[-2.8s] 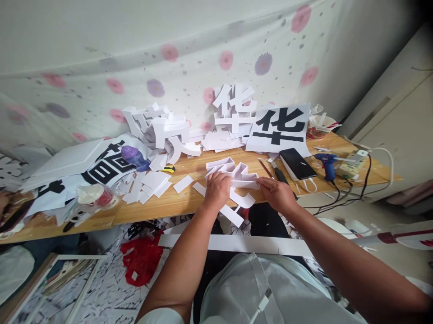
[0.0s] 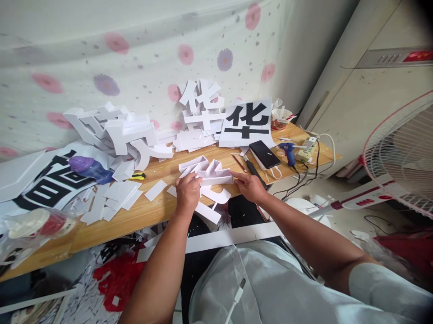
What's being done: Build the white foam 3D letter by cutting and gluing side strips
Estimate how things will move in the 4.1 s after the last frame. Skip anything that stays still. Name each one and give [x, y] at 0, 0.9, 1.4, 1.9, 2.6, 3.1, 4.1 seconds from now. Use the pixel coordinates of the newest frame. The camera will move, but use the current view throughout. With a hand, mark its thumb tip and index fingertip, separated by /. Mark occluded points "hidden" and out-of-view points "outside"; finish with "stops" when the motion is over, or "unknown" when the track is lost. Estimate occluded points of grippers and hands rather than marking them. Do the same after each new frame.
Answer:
white foam side strip: [215, 180] [214, 181] [215, 182] [215, 182] [217, 182] [217, 181] [226, 237]
left hand: [197, 181]/[203, 181] [199, 181]/[205, 182] [201, 182]/[204, 182] [204, 187]/[207, 187] [204, 186]/[207, 188] [207, 183]/[207, 187] [217, 245]/[219, 250]
right hand: [237, 180]/[230, 172] [232, 180]/[228, 176] [231, 179]/[228, 178] [232, 183]/[227, 182] [233, 184]/[231, 183] [231, 180]/[231, 182] [236, 232]/[236, 237]

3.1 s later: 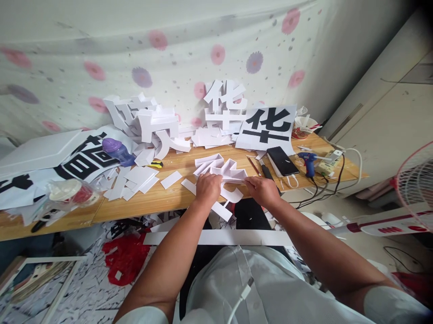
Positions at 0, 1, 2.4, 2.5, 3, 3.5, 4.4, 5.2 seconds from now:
white foam side strip: [231, 180] [235, 235] [242, 217] [241, 216] [235, 211] [238, 215] [233, 215] [232, 208]
left hand: [221, 180]/[221, 184] [224, 241]/[226, 246] [224, 225]/[228, 232] [222, 225]/[227, 230] [213, 214]/[215, 214] [213, 221]/[217, 217] [214, 211]/[214, 216] [210, 205]/[210, 203]
right hand: [246, 181]/[244, 183] [246, 232]/[244, 236] [254, 213]/[253, 218] [253, 214]/[252, 217] [256, 205]/[251, 205] [259, 208]/[257, 211] [249, 220]/[251, 223] [254, 211]/[251, 210]

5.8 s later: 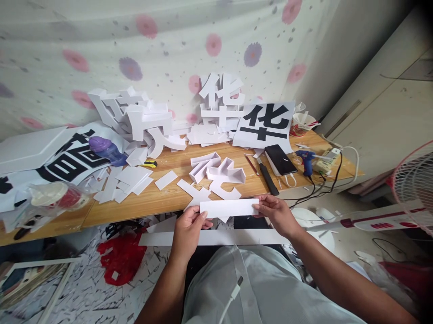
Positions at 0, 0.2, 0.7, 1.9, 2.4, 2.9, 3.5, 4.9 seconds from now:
white foam side strip: [229, 208] [230, 207] [234, 186] [238, 180] [236, 179] stops
left hand: [207, 211]/[206, 210] [206, 210]/[206, 214] [209, 187]/[211, 183] [221, 178]/[224, 175] stops
right hand: [254, 205]/[255, 202] [254, 204]/[256, 203] [256, 188]/[255, 185] [257, 181]/[253, 180] [248, 178]/[246, 180] stops

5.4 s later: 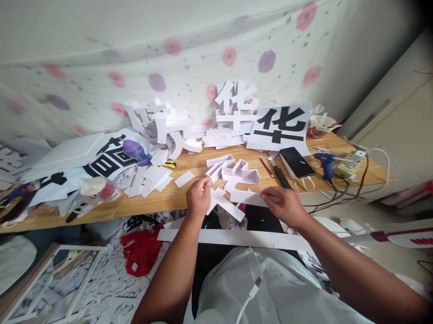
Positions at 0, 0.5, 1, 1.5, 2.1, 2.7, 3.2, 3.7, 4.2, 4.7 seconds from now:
white foam side strip: [249, 198] [237, 196] [255, 197] [246, 178] [248, 184] [252, 190] [250, 191] [251, 191] [254, 189] [258, 187]
small white foam rectangle: [184, 178] [185, 178] [219, 212] [218, 194] [209, 182] [236, 187] [238, 190] [241, 192] [245, 191] [249, 190]
hook-shaped foam letter part with side walls: [241, 174] [241, 174] [241, 174] [235, 162] [235, 156] stops
T-shaped foam letter part with side walls: [219, 166] [219, 166] [219, 166] [219, 166] [215, 152] stops
flat white foam cross: [216, 197] [216, 197] [216, 197] [212, 184] [211, 175] stops
flat white foam hook piece: [232, 187] [232, 187] [232, 187] [231, 182] [227, 171] [231, 171] stops
left hand: [207, 181]/[209, 179] [186, 180]/[186, 175] [219, 217]/[223, 205] [218, 198]/[220, 191] [209, 185]/[210, 179] [236, 192]/[239, 186] [238, 196]/[241, 190] [240, 198]/[243, 191] [245, 198]/[248, 192] [250, 196]/[251, 191]
right hand: [262, 195]/[258, 196] [247, 192]/[245, 193] [259, 191]/[260, 194] [250, 173]/[251, 177] [251, 179]/[251, 182] [248, 185]/[246, 186] unknown

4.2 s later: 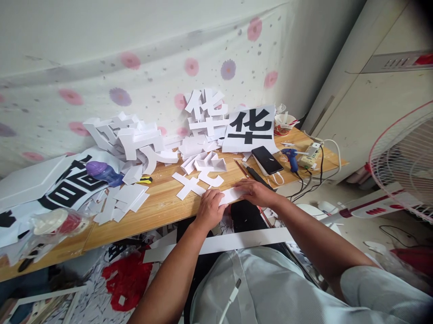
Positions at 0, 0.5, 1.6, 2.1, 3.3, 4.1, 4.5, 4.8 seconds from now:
white foam side strip: [232, 194] [235, 192] [237, 192] [237, 193] [232, 196] [240, 189] stops
small white foam rectangle: [223, 198] [227, 196] [227, 197] [226, 200] [223, 202] [232, 192] stops
red pencil: [241, 168] [240, 166] [258, 194] [257, 190] [233, 188] [251, 190] [250, 188] [246, 186]
left hand: [225, 204]/[226, 198] [229, 202]/[229, 196] [220, 199]/[231, 197] [217, 196]/[228, 194] [220, 212]/[229, 197] [229, 201]/[232, 198] [229, 199]/[232, 194] [232, 198]/[233, 193]
right hand: [242, 197]/[233, 192] [243, 172]/[241, 172] [257, 198]/[252, 191] [256, 194]/[252, 187] [235, 201]/[234, 192] [250, 194]/[245, 186] [247, 194]/[243, 191] [242, 193]/[239, 190]

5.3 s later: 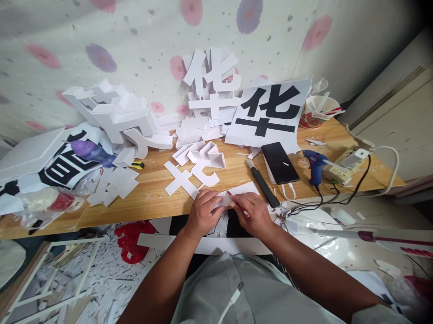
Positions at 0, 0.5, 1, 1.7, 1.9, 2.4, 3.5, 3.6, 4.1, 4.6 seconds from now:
white foam side strip: [239, 193] [240, 193] [240, 197] [227, 202] [227, 202] [226, 202] [213, 173] stops
small white foam rectangle: [223, 199] [223, 200] [220, 201] [145, 191] [144, 187] [136, 194] stops
red pencil: [237, 202] [240, 206] [255, 227] [245, 189] [237, 172] [226, 166] stops
left hand: [222, 205]/[224, 201] [222, 205]/[225, 202] [223, 207]/[223, 201] [148, 193]/[149, 189] [146, 190]/[148, 186] [181, 205]/[186, 197] [194, 210]/[199, 203] stops
right hand: [232, 205]/[227, 200] [234, 207]/[230, 205] [250, 224]/[243, 219] [241, 196]/[239, 183] [237, 178]/[234, 169] [239, 205]/[227, 191] [229, 176]/[228, 173] stops

